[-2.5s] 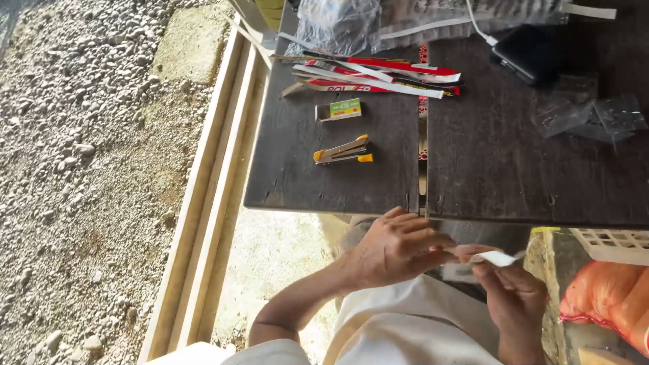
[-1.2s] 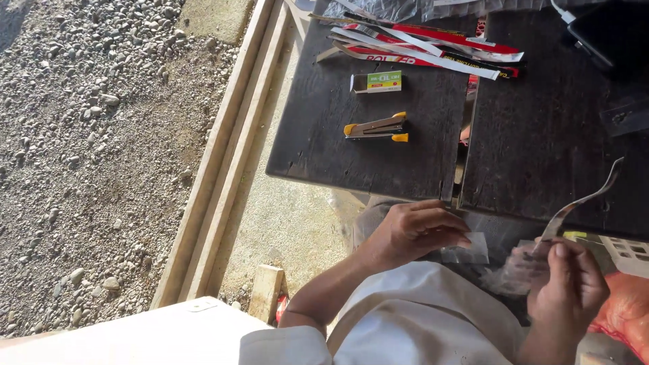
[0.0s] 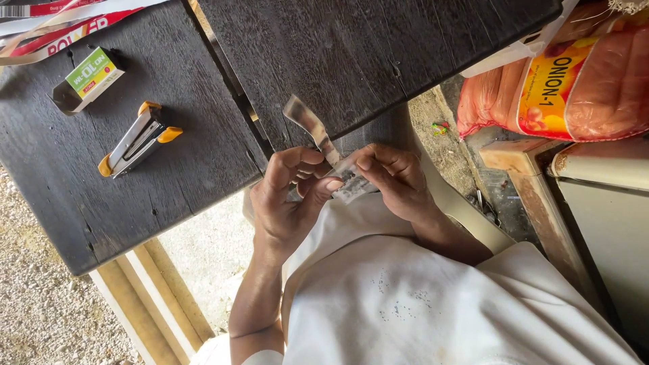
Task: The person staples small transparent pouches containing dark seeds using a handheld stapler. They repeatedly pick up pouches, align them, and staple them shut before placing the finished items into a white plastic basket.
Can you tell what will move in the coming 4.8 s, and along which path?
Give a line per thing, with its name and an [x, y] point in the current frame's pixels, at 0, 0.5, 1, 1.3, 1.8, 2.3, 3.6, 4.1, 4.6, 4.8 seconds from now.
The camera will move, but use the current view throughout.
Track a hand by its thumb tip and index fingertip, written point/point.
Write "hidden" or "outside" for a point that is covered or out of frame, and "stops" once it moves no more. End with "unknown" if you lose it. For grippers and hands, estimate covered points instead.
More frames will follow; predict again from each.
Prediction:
metal stapler with yellow tips: [140, 140] [140, 140] [140, 140] [140, 140] [140, 140] [235, 176] [306, 191] [318, 193] [222, 170] [152, 132]
cardboard strip with seed pouches attached: [327, 148] [328, 154] [327, 159] [322, 159] [329, 163] [334, 163] [333, 197] [330, 199] [327, 187] [327, 189]
left hand: [339, 177]/[317, 160] [342, 180]/[325, 166] [343, 182]/[314, 157] [340, 182]/[310, 157] [156, 142]/[90, 104] [246, 192]/[226, 158] [308, 206]/[303, 176] [324, 203]/[318, 186] [232, 185]/[215, 163] [168, 147]/[132, 111]
right hand: [359, 162]/[350, 174] [345, 181]/[343, 171] [354, 173]/[347, 177] [353, 176]/[342, 177] [359, 172]/[354, 180] [367, 175]/[354, 174] [353, 193]/[337, 187] [339, 196]/[331, 168] [332, 199]/[330, 168] [334, 198]/[330, 175]

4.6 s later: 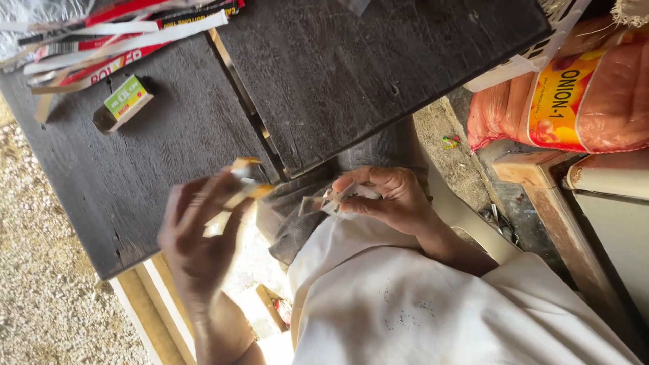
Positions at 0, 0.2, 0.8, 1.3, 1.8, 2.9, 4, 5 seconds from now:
metal stapler with yellow tips: [238, 184] [177, 150] [155, 145] stops
cardboard strip with seed pouches attached: [335, 200] [334, 201] [351, 191] [354, 178] [362, 178] [355, 163] [338, 188] [337, 189]
small clear seed pouch: hidden hidden outside [302, 117] [275, 139] [309, 212] [351, 204] [349, 202]
left hand: [247, 197]/[231, 178] [191, 163]/[162, 132] [381, 2]/outside [302, 117]/[296, 104] [301, 168]/[284, 144] [314, 221]/[312, 221] [344, 194]/[331, 195] [335, 205]/[322, 191]
right hand: [340, 211]/[337, 181] [341, 209]/[338, 188] [351, 193]/[350, 183] [354, 187]/[353, 176] [358, 187]/[359, 175] [360, 176]/[357, 168] [356, 186]/[350, 187] [357, 185]/[350, 188]

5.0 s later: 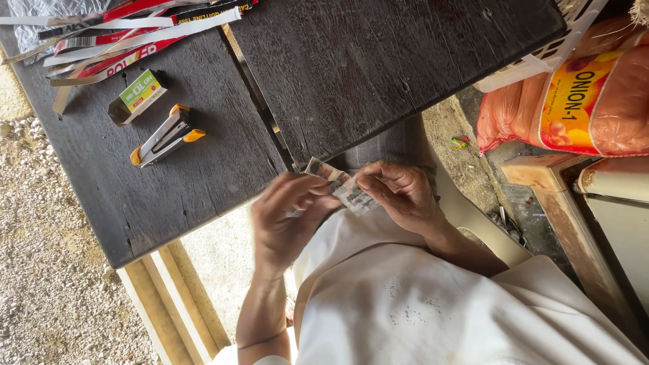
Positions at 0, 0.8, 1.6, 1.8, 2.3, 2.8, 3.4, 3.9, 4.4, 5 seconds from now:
metal stapler with yellow tips: [167, 137] [193, 148] [324, 192] [325, 192] [327, 192] [326, 194] [330, 195] [279, 195] [232, 173] [174, 146]
cardboard strip with seed pouches attached: [343, 184] [352, 174] [346, 194] [345, 196] [343, 197] [342, 201] [346, 204] [347, 192] [350, 191] [362, 177]
left hand: [340, 198]/[328, 184] [217, 156]/[187, 124] [334, 214]/[314, 175] [332, 213]/[316, 173] [331, 206]/[323, 172] [327, 203]/[324, 173] [336, 204]/[332, 180] [297, 211]/[276, 182] [221, 129]/[199, 90] [363, 16]/outside
right hand: [362, 180]/[355, 183] [370, 178]/[362, 178] [363, 192]/[356, 186] [361, 194]/[352, 189] [361, 192]/[352, 194] [359, 196]/[350, 197] [348, 210]/[343, 173] [350, 205]/[347, 171] [347, 192]/[349, 181] [355, 179]/[356, 173]

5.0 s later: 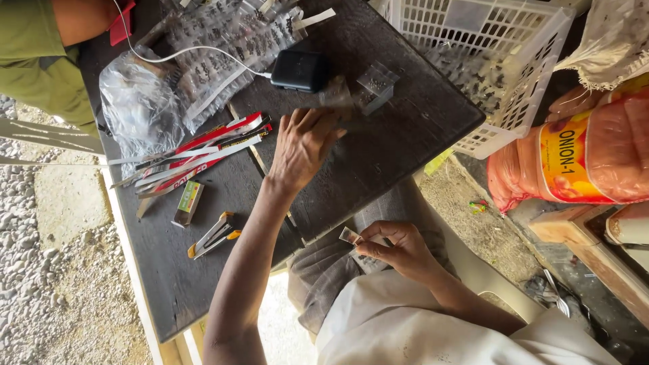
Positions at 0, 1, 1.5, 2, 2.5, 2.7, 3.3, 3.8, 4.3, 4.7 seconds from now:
metal stapler with yellow tips: [214, 236] [214, 236] [214, 236] [214, 236] [214, 236] [214, 236] [214, 236] [208, 241] [317, 258] [316, 258]
cardboard strip with seed pouches attached: [362, 246] [357, 239] [353, 243] [339, 252] [341, 249] [340, 246] [337, 250] [346, 251] [353, 243] [347, 250]
small clear seed pouch: [337, 99] [322, 262] [332, 289] [352, 270] [352, 265] [354, 265] [355, 266] [359, 268] [357, 255] hidden
left hand: [343, 132]/[335, 120] [315, 266]/[319, 258] [326, 290]/[331, 286] [346, 257]/[327, 259] [341, 252]/[336, 254] [342, 252]/[337, 253] [341, 253]/[333, 258] [226, 243]/[196, 227] [324, 275]/[307, 240] [324, 272]/[309, 240]
right hand: [356, 249]/[357, 244] [358, 239]/[353, 237] [364, 237]/[354, 243] [350, 252]/[344, 259] [355, 249]/[356, 263] [359, 248]/[361, 266] [354, 250]/[352, 263] [363, 252]/[354, 259] [369, 240]/[357, 238] [363, 250]/[351, 247]

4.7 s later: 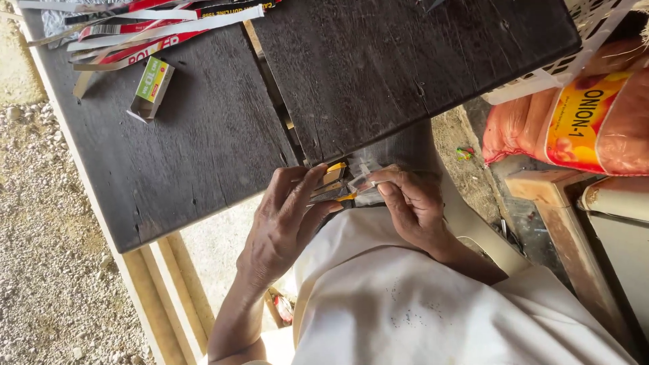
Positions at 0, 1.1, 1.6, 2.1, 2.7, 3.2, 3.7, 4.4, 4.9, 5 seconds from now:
metal stapler with yellow tips: [324, 187] [328, 193] [334, 195] [239, 128] [229, 114] stops
cardboard strip with seed pouches attached: [363, 182] [347, 190] [337, 189] [362, 192] [364, 172] [377, 167] [376, 168] [372, 168] [360, 174] [361, 176]
small clear seed pouch: hidden hidden hidden outside outside [318, 148] [332, 220] [338, 199] [368, 198] [371, 202]
left hand: [334, 204]/[324, 164] [340, 205]/[332, 181] [344, 209]/[339, 196] [265, 150]/[242, 102] [444, 26]/outside [324, 161]/[320, 150] [333, 229]/[336, 220] [327, 198]/[315, 187] [368, 186]/[354, 179] [369, 187]/[357, 179]
right hand: [384, 186]/[368, 180] [366, 196]/[353, 190] [350, 202]/[344, 181] [363, 202]/[362, 200] [367, 183]/[368, 180] [380, 173]/[373, 174] [382, 166]/[368, 174] [388, 162]/[391, 188] [373, 186]/[369, 193] [369, 187]/[357, 188]

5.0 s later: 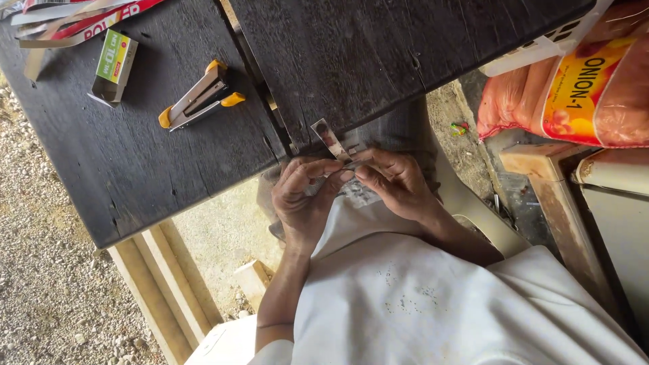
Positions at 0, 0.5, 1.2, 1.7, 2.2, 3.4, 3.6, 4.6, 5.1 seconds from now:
metal stapler with yellow tips: [201, 97] [201, 97] [201, 97] [201, 97] [296, 184] [322, 184] [321, 183] [323, 183] [168, 114]
cardboard strip with seed pouches attached: [346, 159] [348, 170] [344, 167] [347, 163] [353, 160] [346, 177] [344, 177] [339, 181] [346, 173]
left hand: [353, 170]/[340, 163] [343, 182]/[332, 173] [345, 171]/[337, 176] [225, 115]/[174, 64] [307, 202]/[287, 169] [335, 194]/[320, 159] [335, 190]/[320, 156] [327, 192]/[318, 170] [196, 118]/[163, 78]
right hand: [353, 170]/[342, 172] [365, 171]/[355, 184] [364, 168]/[355, 176] [369, 165]/[358, 173] [375, 164]/[362, 166] [366, 177]/[348, 177] [366, 178]/[348, 175] [345, 200]/[340, 167] [349, 182]/[349, 178]

